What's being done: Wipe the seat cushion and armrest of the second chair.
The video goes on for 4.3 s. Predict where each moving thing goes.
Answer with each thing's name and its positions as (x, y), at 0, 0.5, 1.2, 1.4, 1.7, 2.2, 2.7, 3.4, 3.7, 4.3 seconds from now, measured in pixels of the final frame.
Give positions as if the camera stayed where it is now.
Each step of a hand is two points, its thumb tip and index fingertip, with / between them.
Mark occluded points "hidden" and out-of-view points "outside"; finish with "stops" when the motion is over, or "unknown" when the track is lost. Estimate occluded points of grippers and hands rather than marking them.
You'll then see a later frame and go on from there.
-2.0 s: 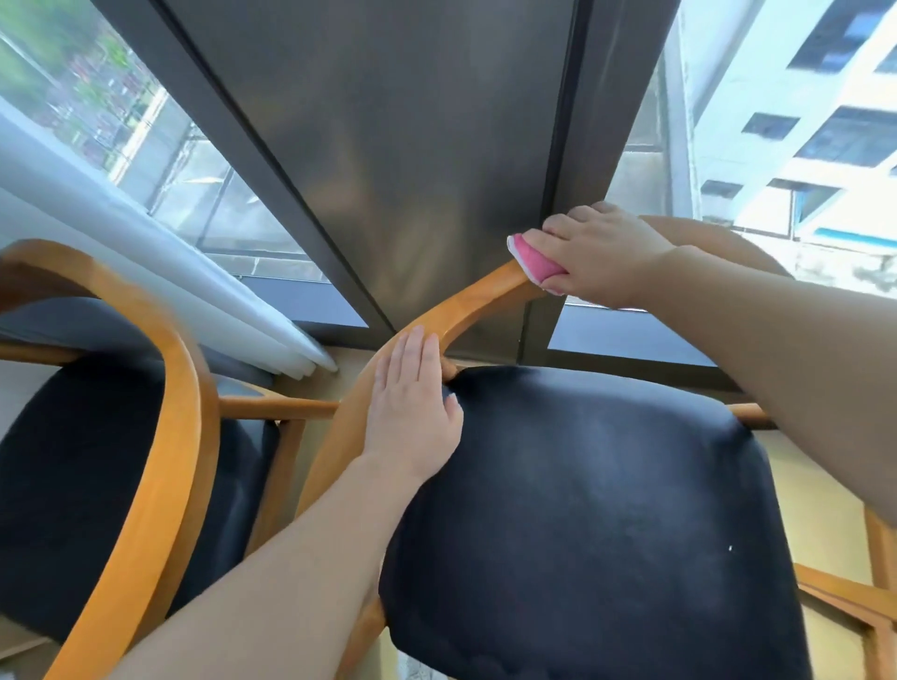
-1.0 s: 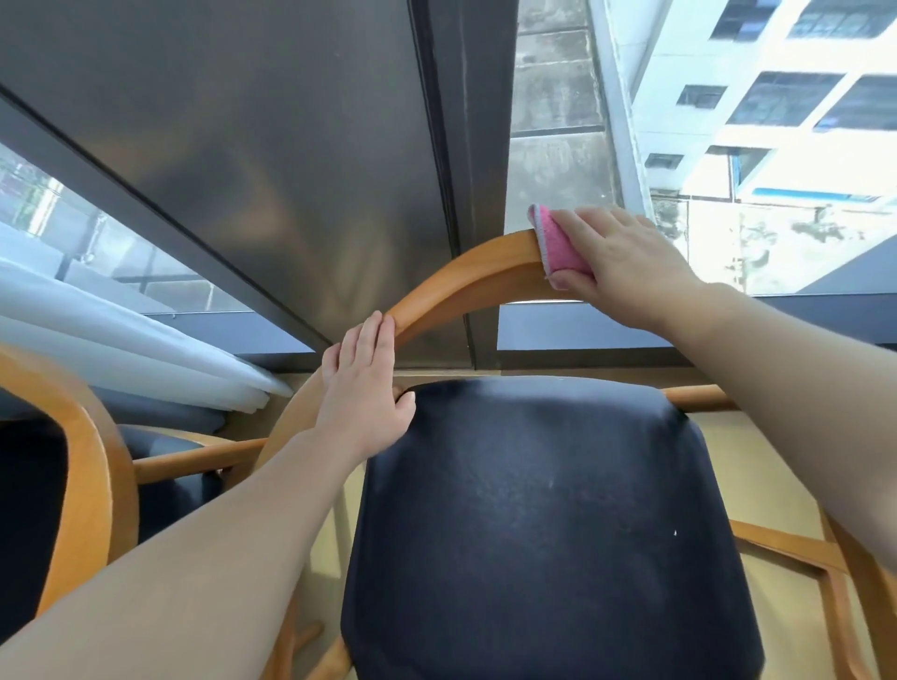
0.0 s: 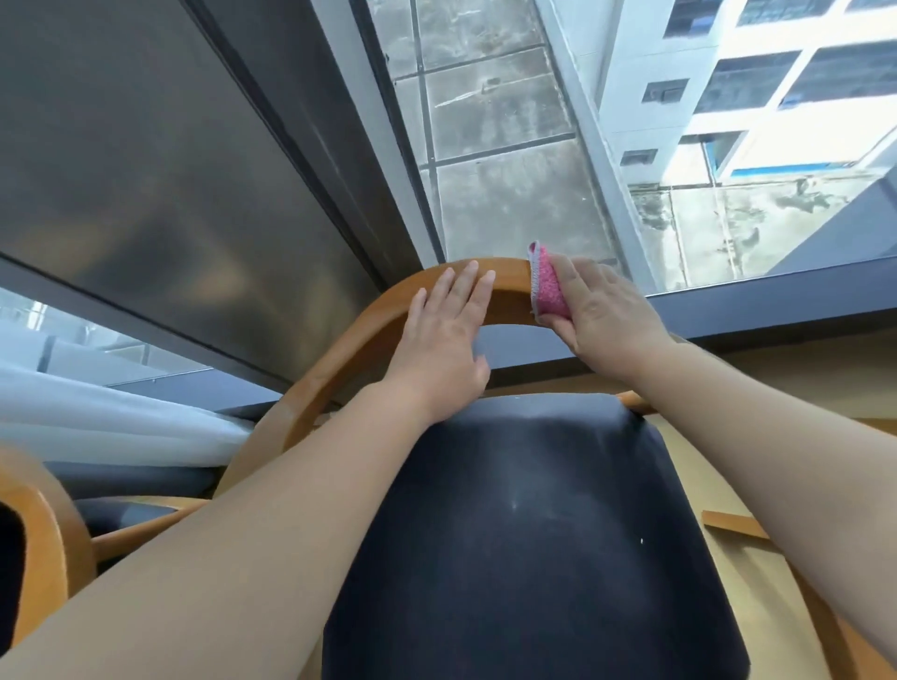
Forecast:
pink cleaning cloth: (548, 285) (606, 313) (717, 379) (716, 380) (715, 385) (782, 453) (853, 576) outside outside outside
left hand: (482, 340)/(486, 259) (474, 352)/(490, 263) (489, 347)/(493, 260) (515, 348)/(501, 260) (624, 382)/(674, 308) (622, 395)/(692, 335) (631, 402)/(690, 337) (686, 495)/(808, 478) (685, 502)/(812, 484) (503, 599)/(533, 518)
right hand: (538, 312)/(547, 249) (600, 330)/(614, 277) (696, 402)/(744, 353) (696, 407)/(749, 355) (689, 401)/(729, 337) (740, 468)/(820, 415) (801, 580)/outside outside outside outside

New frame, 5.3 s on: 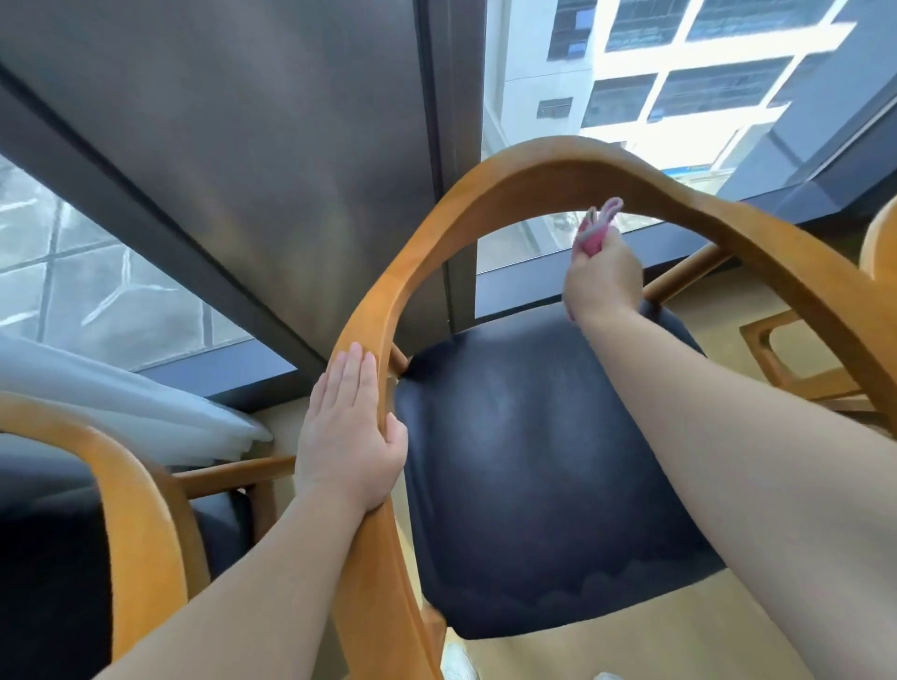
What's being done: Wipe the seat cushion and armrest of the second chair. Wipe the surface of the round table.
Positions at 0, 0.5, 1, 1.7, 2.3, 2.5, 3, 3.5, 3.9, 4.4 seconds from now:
pink cleaning cloth: (597, 229) (457, 219) (609, 187) (441, 243) (480, 359) (580, 412) hidden hidden hidden hidden
left hand: (396, 402)/(366, 341) (392, 397)/(366, 337) (392, 402)/(366, 343) (390, 398)/(365, 344) (390, 404)/(366, 358) (446, 388)/(445, 369) unknown
right hand: (581, 244)/(583, 234) (415, 224)/(472, 207) (576, 165)/(625, 184) (416, 239)/(452, 218) (482, 346)/(467, 342) (579, 401)/(561, 372) unknown

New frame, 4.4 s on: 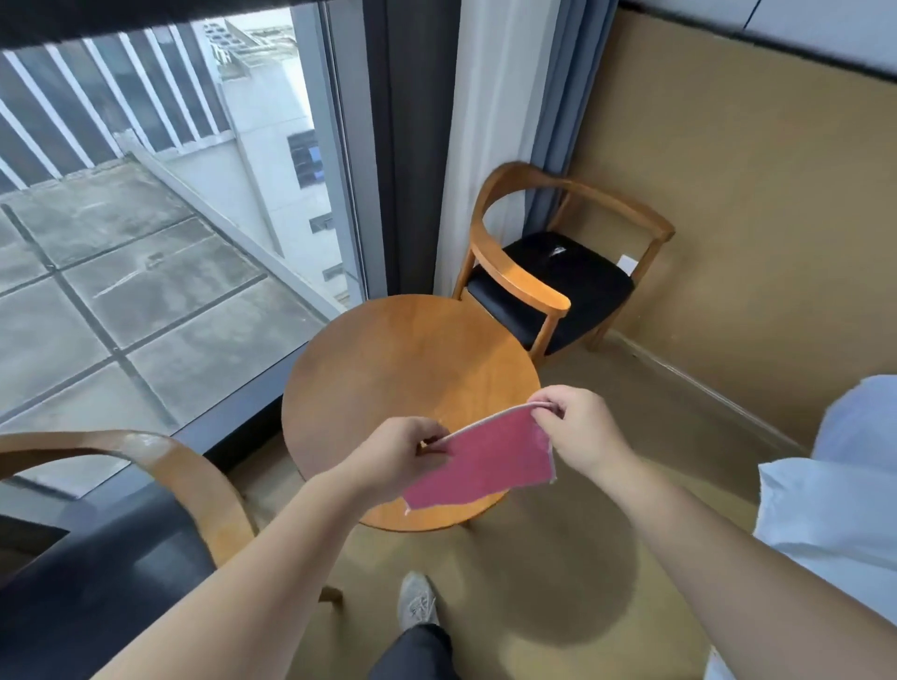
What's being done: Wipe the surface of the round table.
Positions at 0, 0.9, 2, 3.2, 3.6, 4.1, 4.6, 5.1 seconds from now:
pink cleaning cloth: (486, 460) (556, 357) (488, 364) (505, 415) (445, 367) (445, 416) (483, 464) (426, 427)
left hand: (444, 452)/(450, 450) (521, 390)/(534, 382) (443, 480)/(413, 469) (443, 485)/(409, 470) (433, 499)/(402, 483) (433, 500)/(403, 483) (416, 507)/(392, 491) (407, 518)/(376, 502)
right hand: (538, 406)/(523, 415) (571, 319)/(565, 326) (466, 375)/(463, 352) (492, 428)/(479, 408) (427, 376)/(419, 356) (432, 435)/(415, 419) (480, 495)/(461, 475) (412, 447)/(393, 430)

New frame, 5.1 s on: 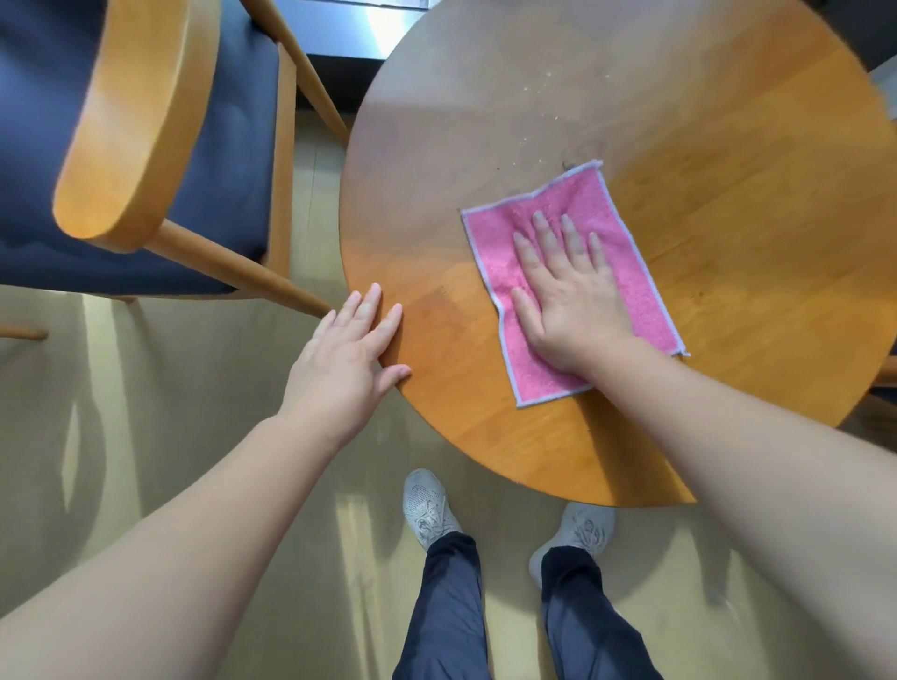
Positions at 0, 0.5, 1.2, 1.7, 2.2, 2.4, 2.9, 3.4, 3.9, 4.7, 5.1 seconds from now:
pink cleaning cloth: (568, 283) (565, 169) (482, 372) (424, 224) (411, 194) (468, 201) (456, 133) (521, 104) (646, 164) (513, 45) (679, 97)
left hand: (406, 363)/(395, 299) (407, 367)/(398, 303) (324, 374)/(326, 332) (303, 391)/(308, 358) (324, 384)/(322, 348) (352, 360)/(350, 323) (472, 348)/(397, 246) (475, 348)/(401, 249) (531, 310)/(458, 175) stops
right hand: (516, 287)/(522, 234) (514, 168)/(530, 113) (432, 401)/(435, 346) (376, 254)/(361, 201) (347, 229)/(332, 170) (416, 230)/(400, 173) (402, 151)/(392, 97) (468, 114)/(465, 60) (591, 164)/(599, 113) (458, 46)/outside (627, 92)/(640, 45)

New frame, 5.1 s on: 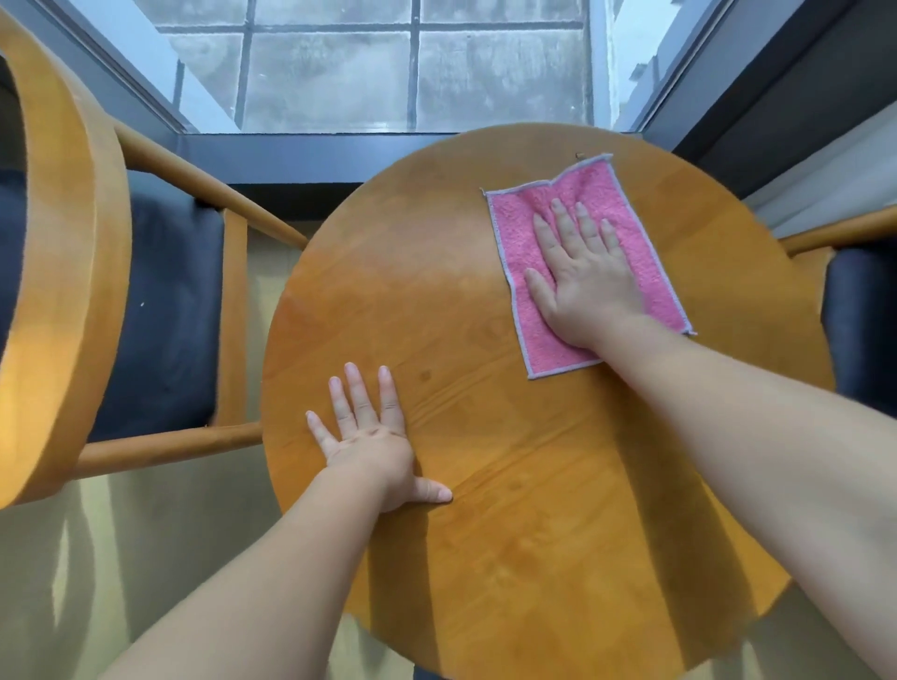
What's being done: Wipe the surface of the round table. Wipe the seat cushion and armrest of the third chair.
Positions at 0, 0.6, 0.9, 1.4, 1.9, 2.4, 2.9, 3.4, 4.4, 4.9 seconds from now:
pink cleaning cloth: (582, 266) (658, 341) (563, 239) (546, 197) (754, 303) (778, 404) (750, 303) (771, 478) hidden hidden
left hand: (457, 493)/(370, 369) (501, 477)/(426, 334) (506, 476)/(425, 334) (505, 478)/(427, 337) (506, 477)/(429, 334) (509, 477)/(431, 330) (507, 473)/(430, 328) (502, 475)/(438, 343) unknown
right hand: (530, 267)/(542, 217) (604, 334)/(616, 279) (510, 242)/(512, 192) (490, 189)/(498, 139) (701, 276)/(745, 236) (761, 373)/(829, 352) (708, 276)/(771, 244) (757, 448)/(841, 440) unknown

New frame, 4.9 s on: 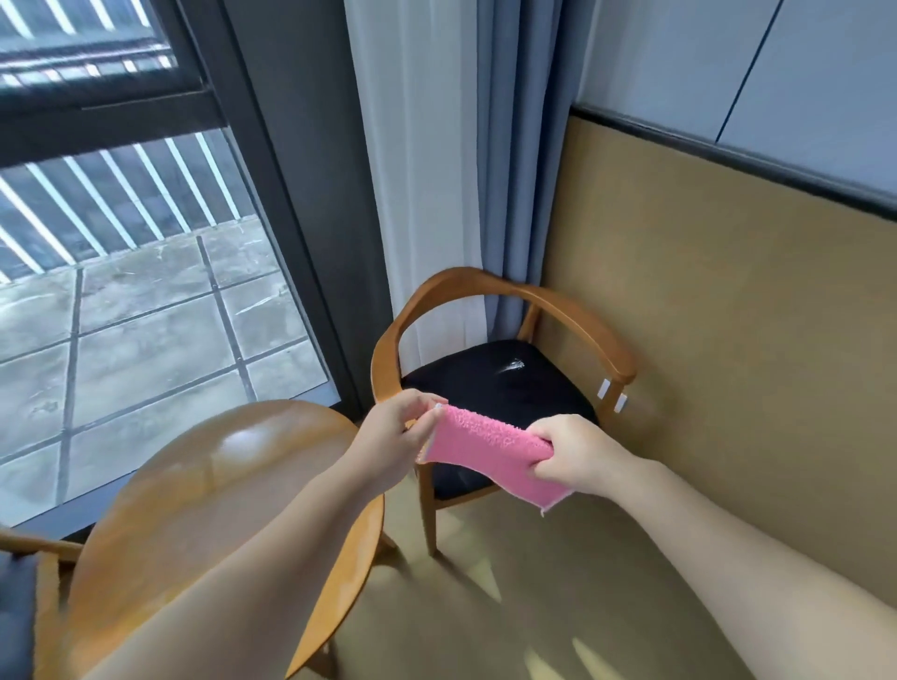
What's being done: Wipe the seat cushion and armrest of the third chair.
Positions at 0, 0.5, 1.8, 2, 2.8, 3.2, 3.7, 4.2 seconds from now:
pink cleaning cloth: (493, 451) (495, 401) (463, 333) (462, 342) (443, 380) (437, 381) (424, 394) (419, 406)
left hand: (441, 403)/(449, 408) (449, 381)/(441, 370) (410, 365)/(397, 354) (403, 359)/(389, 349) (397, 362)/(391, 355) stops
right hand: (544, 467)/(539, 469) (545, 397)/(549, 404) (470, 333)/(474, 330) (469, 334)/(467, 340) (435, 376)/(438, 363) (420, 377)/(422, 364) (405, 395)/(401, 384) (399, 409)/(392, 401)

